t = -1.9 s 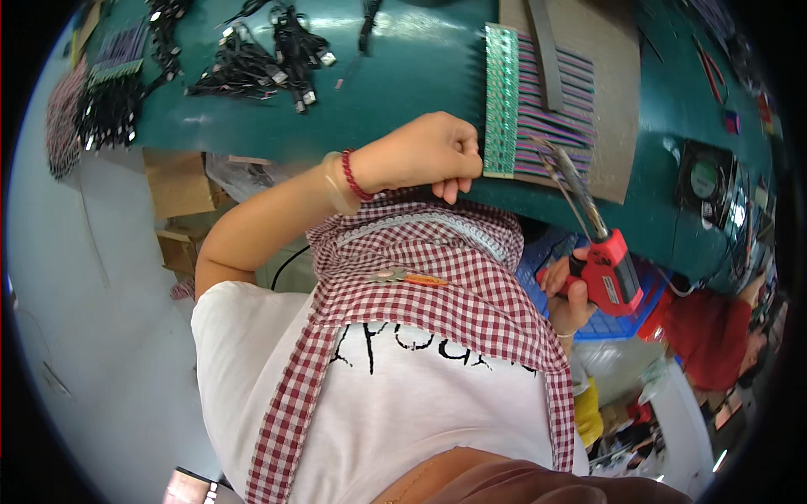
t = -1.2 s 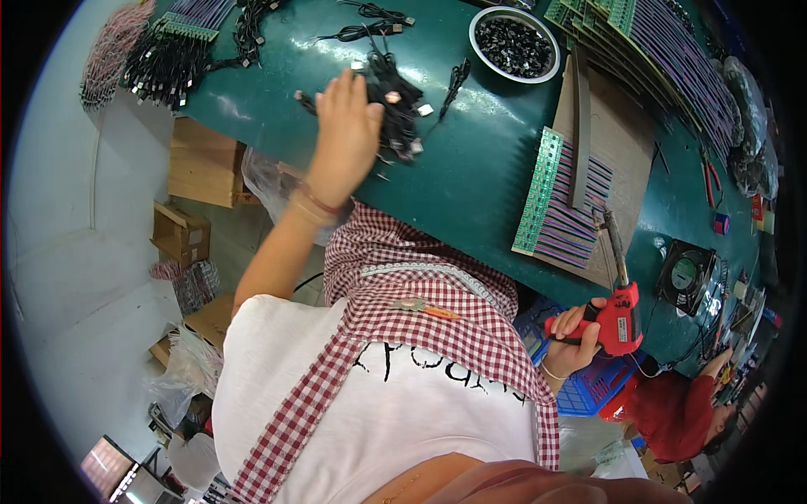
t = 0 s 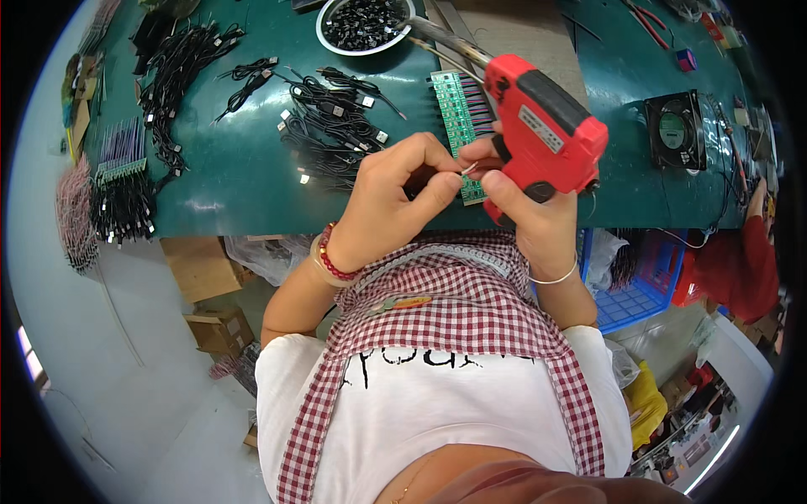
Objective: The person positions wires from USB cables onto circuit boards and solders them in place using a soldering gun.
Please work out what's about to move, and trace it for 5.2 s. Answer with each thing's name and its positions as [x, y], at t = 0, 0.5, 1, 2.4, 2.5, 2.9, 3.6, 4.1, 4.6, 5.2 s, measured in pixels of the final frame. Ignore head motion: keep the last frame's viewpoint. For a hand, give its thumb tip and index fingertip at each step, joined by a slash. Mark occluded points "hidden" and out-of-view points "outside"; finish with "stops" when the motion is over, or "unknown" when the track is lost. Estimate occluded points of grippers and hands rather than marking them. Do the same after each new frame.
red soldering gun: [536, 113] [535, 123] [555, 142] [599, 135] [591, 152] [582, 181] [572, 197] [584, 200] [573, 196] [575, 196]
black USB cable: [426, 178] [437, 186] [444, 195] hidden hidden hidden hidden hidden hidden hidden
left hand: [453, 180]/[443, 173] [457, 178]/[452, 172] [476, 192]/[468, 197] [438, 104]/[433, 99] [437, 95]/[432, 88] [446, 91]/[444, 84] [455, 104]/[451, 97] [456, 102]/[449, 96] [451, 97]/[448, 90] [449, 92]/[445, 88]
right hand: [493, 171]/[504, 131] [481, 183]/[487, 168] [495, 185]/[501, 161] [546, 170]/[561, 140] [553, 183]/[561, 154] [549, 210]/[554, 205] [540, 227]/[550, 213] [550, 228]/[559, 203] [541, 225]/[548, 206] [543, 225]/[552, 202]

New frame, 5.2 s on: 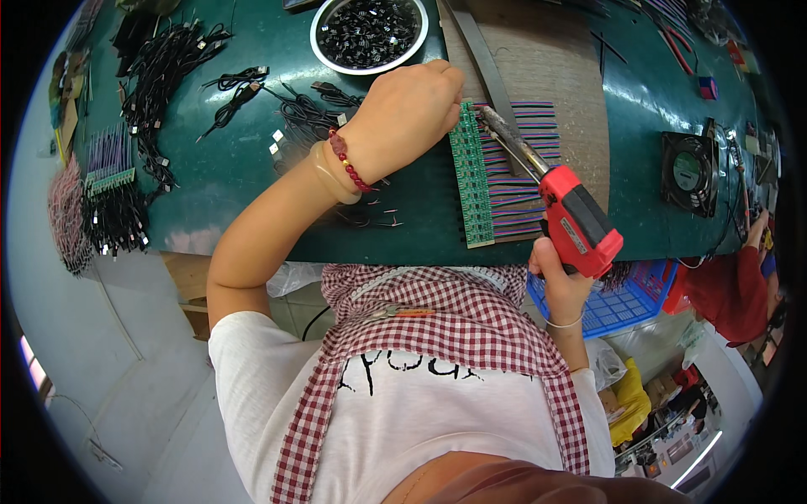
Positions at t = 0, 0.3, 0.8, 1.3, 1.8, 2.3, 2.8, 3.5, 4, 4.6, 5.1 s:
red soldering gun: [575, 213] [573, 209] [592, 213] [602, 211] [620, 208] [626, 212] [608, 163] [594, 179] [581, 158] [606, 196] [570, 206]
black USB cable: hidden hidden hidden hidden hidden hidden [410, 181] [456, 216] [472, 217] hidden hidden
left hand: [449, 102]/[445, 98] [448, 101]/[442, 96] [446, 99]/[441, 95] [445, 95]/[443, 87] [331, 102]/[351, 85] [325, 100]/[327, 89] [432, 163]/[438, 171] [491, 225]/[490, 213] [479, 204]/[477, 202] [441, 113]/[438, 108] [450, 113]/[445, 106]
right hand: [541, 241]/[551, 217] [539, 239]/[548, 218] [553, 237]/[563, 209] [559, 233]/[569, 203] [577, 228]/[582, 198] [584, 229]/[590, 201] [541, 202]/[565, 156] [517, 222]/[546, 167] [517, 203]/[525, 191] [556, 224]/[572, 191] [535, 238]/[542, 225]

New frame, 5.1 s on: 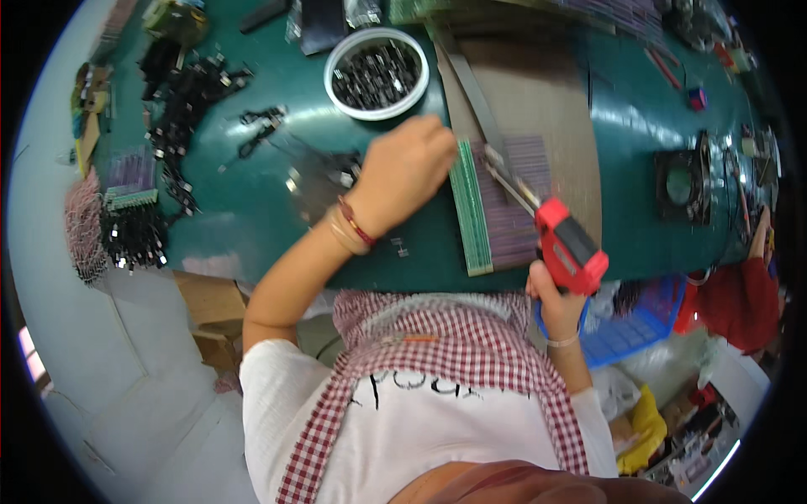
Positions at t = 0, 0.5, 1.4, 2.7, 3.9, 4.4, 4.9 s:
red soldering gun: [565, 239] [580, 243] [664, 247] [679, 261] [572, 250] [564, 257] [563, 258]
left hand: [453, 159]/[448, 154] [466, 167]/[455, 161] [493, 150]/[493, 145] [494, 148]/[496, 142] [457, 165]/[451, 160] stops
right hand: [533, 270]/[539, 258] [550, 270]/[553, 268] [637, 262]/[635, 232] [652, 275]/[655, 244] [541, 279]/[545, 267] [531, 286]/[538, 274] [536, 284]/[544, 264]

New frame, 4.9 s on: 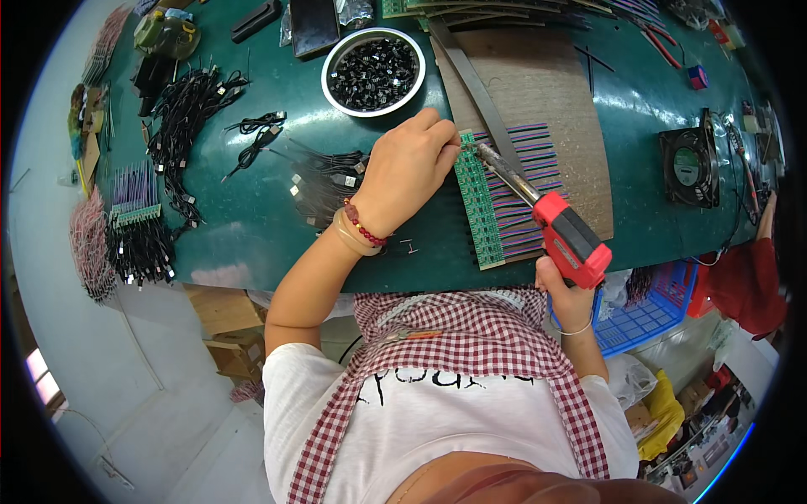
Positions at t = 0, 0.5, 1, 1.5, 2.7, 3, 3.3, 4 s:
red soldering gun: [566, 233] [577, 230] [579, 226] [594, 218] [576, 238] [572, 241] [574, 243] [600, 237]
right hand: [541, 261]/[547, 240] [548, 256]/[555, 232] [552, 252]/[556, 249] [570, 249]/[567, 222] [548, 266]/[551, 250] [541, 271]/[548, 259] [541, 274]/[547, 259] [569, 262]/[569, 232]

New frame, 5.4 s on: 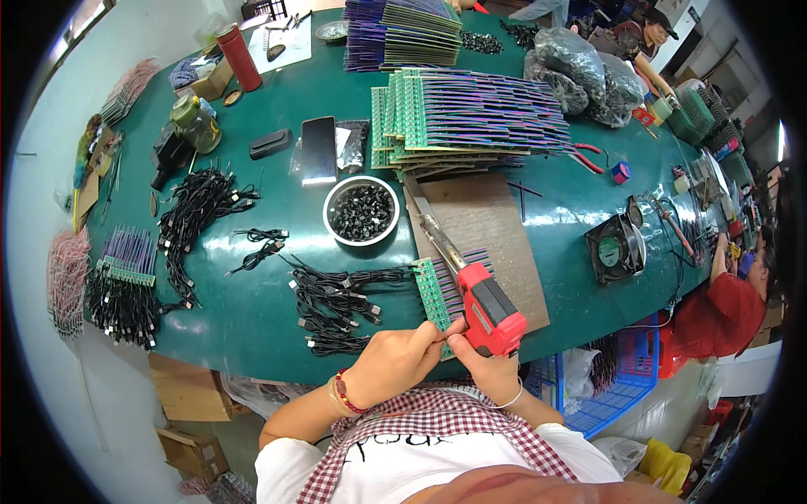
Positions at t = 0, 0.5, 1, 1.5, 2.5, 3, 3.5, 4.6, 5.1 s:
red soldering gun: [485, 304] [489, 300] [470, 308] [484, 293] [492, 272] [489, 278] [487, 278] [529, 307] [528, 332]
black USB cable: [435, 339] [439, 345] [429, 352] [421, 338] [418, 324] [424, 329] [439, 325] hidden hidden
left hand: [436, 345]/[434, 338] [438, 347]/[432, 342] [429, 356]/[423, 351] [439, 339]/[431, 337] [440, 321]/[437, 329] [438, 324]/[433, 321] [440, 324]/[440, 319] [416, 276]/[411, 274] [421, 277]/[416, 276]
right hand: [450, 341]/[453, 325] [459, 337]/[461, 330] [450, 344]/[453, 335] [453, 331]/[456, 319] [455, 317]/[459, 300] [454, 320]/[457, 310] [459, 318]/[463, 304] [501, 336]/[505, 315] [498, 362]/[505, 346]

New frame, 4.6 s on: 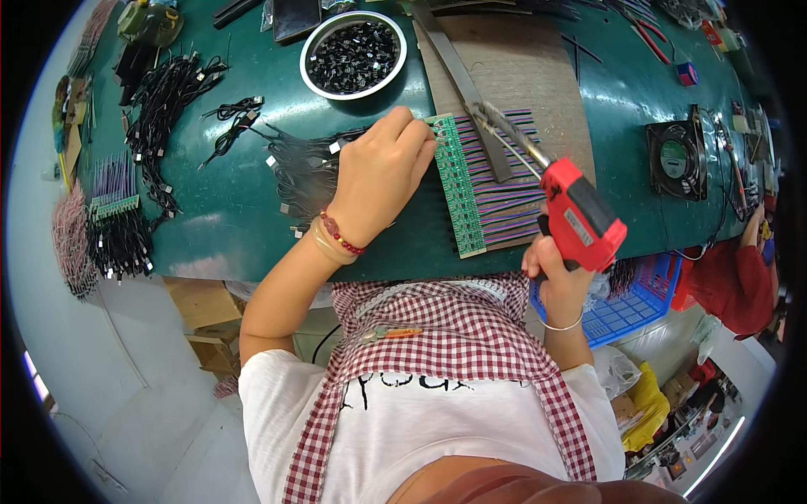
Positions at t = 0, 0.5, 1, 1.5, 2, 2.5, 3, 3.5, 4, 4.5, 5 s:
red soldering gun: [576, 207] [567, 234] [567, 236] [562, 236] [560, 236] [560, 236] [560, 236] [593, 221] [570, 170] [599, 202] [566, 235]
black USB cable: hidden hidden hidden hidden hidden hidden hidden [431, 159] [468, 219] hidden hidden
right hand: [537, 239]/[544, 208] [526, 265]/[537, 245] [532, 263]/[540, 241] [527, 263]/[533, 249] [527, 263]/[532, 254] [522, 265]/[529, 252] [527, 262]/[532, 254] [535, 251]/[549, 214] [495, 214]/[508, 188] [539, 229]/[557, 193] [525, 264]/[534, 248]

